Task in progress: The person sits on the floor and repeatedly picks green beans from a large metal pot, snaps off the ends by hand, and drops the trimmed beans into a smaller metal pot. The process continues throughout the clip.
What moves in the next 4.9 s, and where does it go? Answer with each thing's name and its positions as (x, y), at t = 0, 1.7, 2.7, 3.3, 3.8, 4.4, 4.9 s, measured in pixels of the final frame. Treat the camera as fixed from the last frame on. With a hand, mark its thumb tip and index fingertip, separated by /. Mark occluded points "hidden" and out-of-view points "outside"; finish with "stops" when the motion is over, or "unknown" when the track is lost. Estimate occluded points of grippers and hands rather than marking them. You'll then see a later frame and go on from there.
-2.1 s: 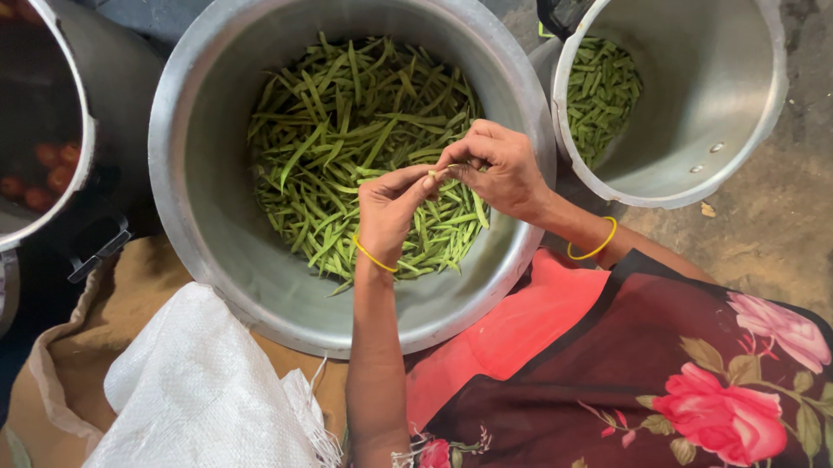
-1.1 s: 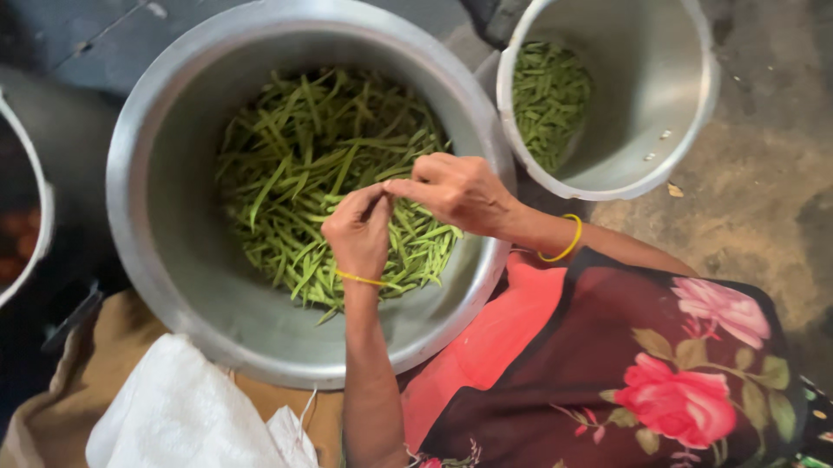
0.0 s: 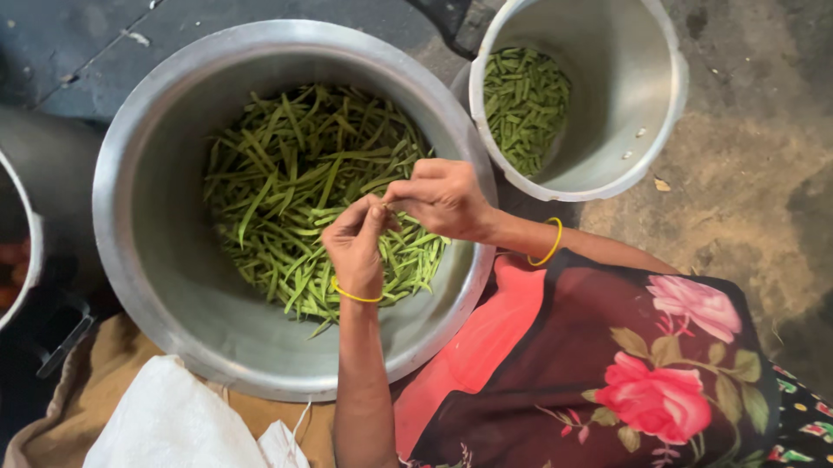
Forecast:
handful of green beans: hidden hidden (366, 209) (355, 205) (352, 190) (394, 181) (390, 232)
left hand: (379, 206)/(386, 204) (659, 431)/(695, 405) (352, 224)/(337, 194) (359, 232)/(337, 197) (377, 239)/(330, 199) (358, 246)/(334, 210) (353, 212)/(344, 195)
right hand: (393, 203)/(392, 194) (518, 104)/(503, 107) (398, 225)/(355, 181) (391, 221)/(347, 181) (400, 204)/(364, 173) (396, 216)/(377, 185) (389, 208)/(388, 197)

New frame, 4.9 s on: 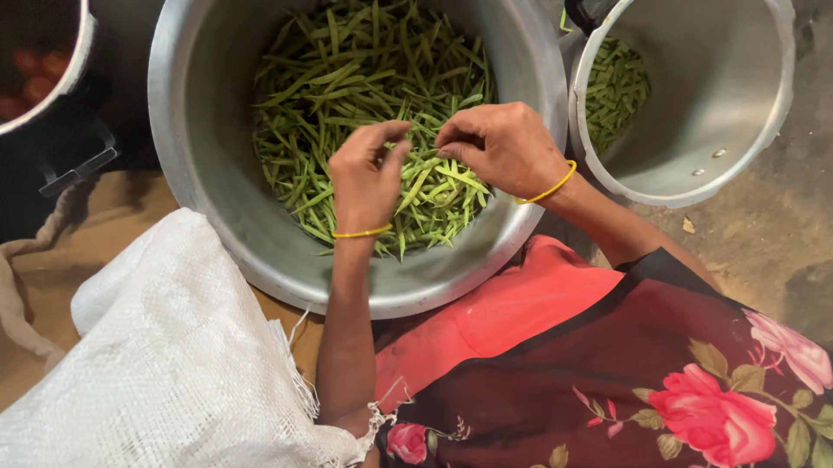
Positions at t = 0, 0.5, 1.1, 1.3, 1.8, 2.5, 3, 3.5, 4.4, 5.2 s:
green bean: hidden (427, 131) (417, 132) (416, 121) (404, 126) (415, 127) (413, 123) (401, 126) (414, 125) (422, 108)
left hand: (405, 144)/(403, 124) (416, 136)/(415, 122) (420, 141)/(415, 133) (414, 129)/(407, 120) (404, 127)/(403, 118) (414, 126)/(412, 118) (403, 107)/(411, 104) (414, 119)/(412, 100) (417, 122)/(416, 112) (417, 103)/(422, 98)
right hand: (444, 152)/(446, 141) (444, 152)/(438, 147) (426, 130)/(420, 117) (425, 130)/(406, 107) (418, 127)/(401, 113) (422, 127)/(427, 125) (418, 130)/(424, 125) (409, 140)/(405, 127) (421, 124)/(419, 120) (455, 73)/(449, 71)

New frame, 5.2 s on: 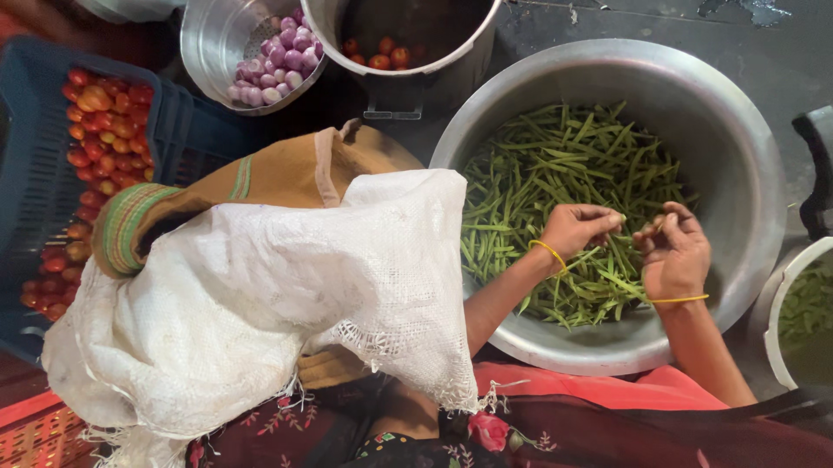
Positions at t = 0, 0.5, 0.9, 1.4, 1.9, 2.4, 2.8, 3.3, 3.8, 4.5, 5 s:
left hand: (620, 215)/(624, 214) (612, 214)/(614, 220) (613, 218)/(611, 227) (610, 214)/(616, 214) (608, 218)/(620, 217) (610, 224)/(606, 223) (621, 236)/(615, 232) (577, 252)/(586, 224) (606, 220)/(596, 211) (609, 225)/(602, 214) (594, 216)/(611, 204)
right hand: (669, 213)/(664, 209) (615, 226)/(621, 220) (617, 234)/(624, 227) (607, 234)/(616, 221) (613, 233)/(615, 223) (619, 230)/(626, 227) (638, 225)/(637, 223) (679, 217)/(669, 214) (624, 229)/(630, 217) (622, 229)/(629, 220) (626, 227)/(633, 224)

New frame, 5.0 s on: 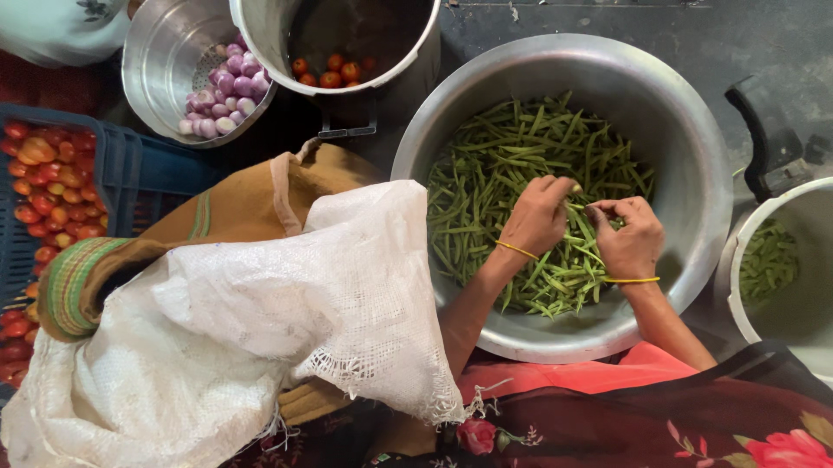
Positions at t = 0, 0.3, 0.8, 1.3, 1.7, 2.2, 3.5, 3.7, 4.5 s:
small bunch of green beans: (574, 191) (581, 213) (572, 205) (499, 168) (551, 206) (549, 211) (569, 220) (560, 206) (543, 193)
left hand: (558, 203)/(572, 189) (567, 212)/(576, 207) (584, 209)/(585, 200) (518, 162)/(517, 154) (563, 212)/(558, 204) (534, 211)/(554, 200) (587, 222)/(591, 216) (580, 207)/(585, 206) (561, 194)/(569, 186)
right hand: (590, 209)/(596, 205) (593, 209)/(596, 207) (602, 209)/(593, 211) (590, 213)/(583, 212) (577, 220)/(580, 208) (587, 215)/(591, 207) (653, 195)/(642, 188) (619, 204)/(606, 203) (566, 230)/(572, 224)

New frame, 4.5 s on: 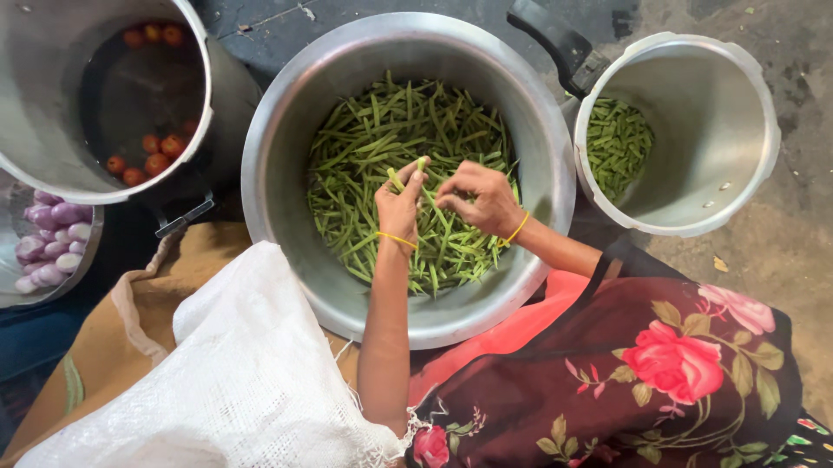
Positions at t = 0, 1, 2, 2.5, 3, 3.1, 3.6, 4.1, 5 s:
small bunch of green beans: (409, 173) (423, 182) (439, 167) (431, 173) (436, 176) (437, 176) (438, 177) (429, 171) (382, 160)
left hand: (423, 167)/(427, 156) (432, 179)/(431, 179) (433, 177)/(440, 168) (418, 175)/(428, 157) (438, 179)/(436, 172) (438, 179)/(436, 173) (442, 174)/(445, 168) (436, 168)/(433, 159) (379, 143)/(386, 138)
right hand: (440, 198)/(441, 191) (445, 189)/(448, 183) (458, 161)/(455, 157) (452, 176)/(452, 164) (449, 175)/(448, 165) (448, 176)/(447, 169) (455, 176)/(456, 174) (446, 172)/(440, 162) (430, 205)/(435, 196)

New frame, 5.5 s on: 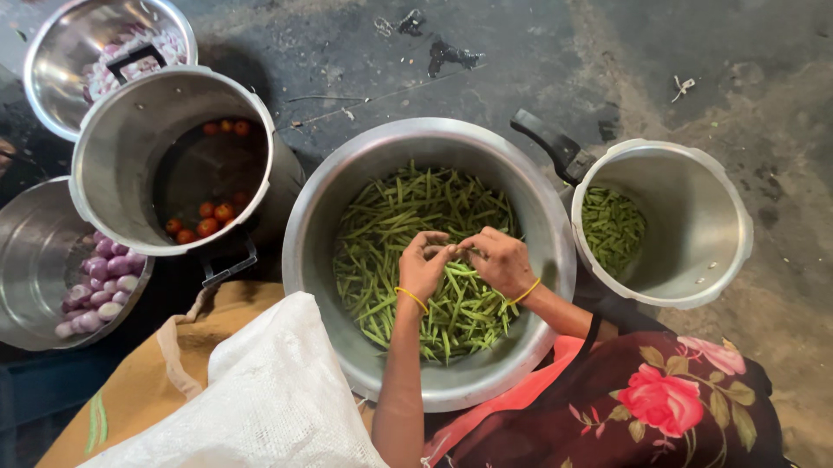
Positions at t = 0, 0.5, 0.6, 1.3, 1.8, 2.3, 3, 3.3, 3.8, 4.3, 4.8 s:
small bunch of green beans: (446, 248) (454, 250) (456, 251) (467, 247) (464, 244) (456, 243) (461, 248) (459, 248) (463, 251) (481, 251) (462, 246)
left hand: (458, 241)/(449, 229) (455, 250)/(453, 246) (455, 250)/(453, 246) (464, 244)/(467, 240) (460, 246)/(464, 241) (456, 235)/(461, 233) (463, 246)/(464, 244) (453, 252)/(451, 244) (460, 254)/(458, 246) (475, 250)/(478, 245) (461, 242)/(465, 238)
right hand: (462, 252)/(464, 244) (465, 251)/(469, 246) (465, 253)/(469, 248) (511, 211)/(507, 217) (470, 244)/(470, 237) (470, 250)/(470, 245) (465, 254)/(463, 239) (470, 248)/(470, 236) (469, 249)/(470, 243) (494, 222)/(490, 224) (465, 247)/(469, 239)

